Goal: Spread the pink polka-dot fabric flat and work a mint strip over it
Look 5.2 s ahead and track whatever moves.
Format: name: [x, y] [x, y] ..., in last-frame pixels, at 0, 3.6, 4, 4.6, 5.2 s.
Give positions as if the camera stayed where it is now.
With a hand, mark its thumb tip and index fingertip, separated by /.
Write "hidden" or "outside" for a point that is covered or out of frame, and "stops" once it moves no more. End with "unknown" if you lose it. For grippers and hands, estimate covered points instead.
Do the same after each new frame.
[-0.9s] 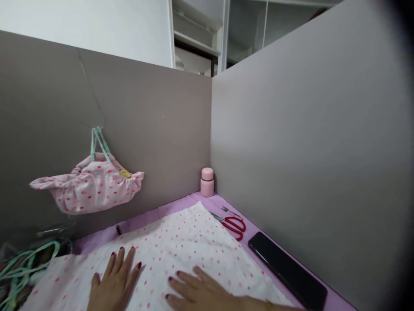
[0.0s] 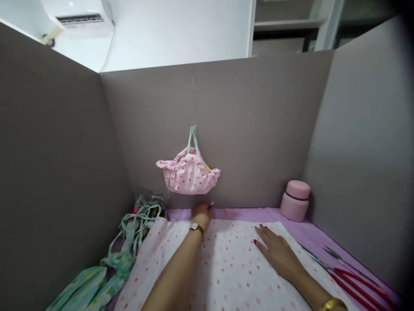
pink polka-dot fabric: [223, 272] outside outside outside outside
red pen: [208, 206] [193, 211] stops
left hand: [219, 212]/[215, 209] [134, 260]/[130, 252] [145, 248]/[140, 247] [150, 248]/[145, 246] [186, 267]/[184, 245]
right hand: [256, 242]/[255, 229] outside outside outside outside

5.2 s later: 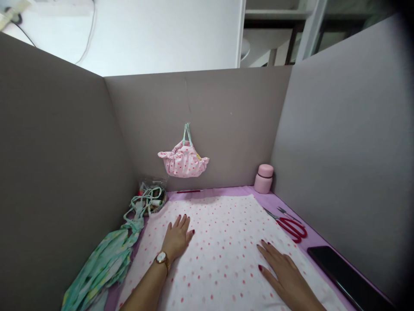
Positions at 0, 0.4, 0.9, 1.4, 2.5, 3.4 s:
pink polka-dot fabric: [219, 255] [210, 253] [210, 243] [220, 258] [220, 264] [210, 237]
left hand: [186, 225]/[184, 213] [187, 227]/[184, 216] [184, 208]/[183, 201] [189, 253]/[187, 259] [162, 293]/[178, 262] [200, 223]/[200, 212]
right hand: [262, 269]/[257, 249] [230, 250]/[227, 229] [226, 234]/[225, 220] [231, 230]/[217, 210] [235, 235]/[219, 223] [219, 218]/[217, 206]

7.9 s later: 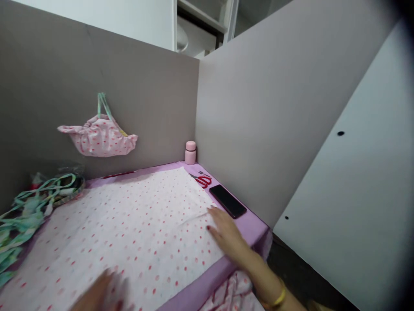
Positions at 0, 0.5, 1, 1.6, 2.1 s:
pink polka-dot fabric: [123, 242] [140, 222] [153, 213] [159, 215] [160, 216]
right hand: [210, 233]/[207, 215] [197, 249]/[189, 225] [234, 239]/[231, 234] [234, 237]/[234, 241] [236, 241]/[235, 245]

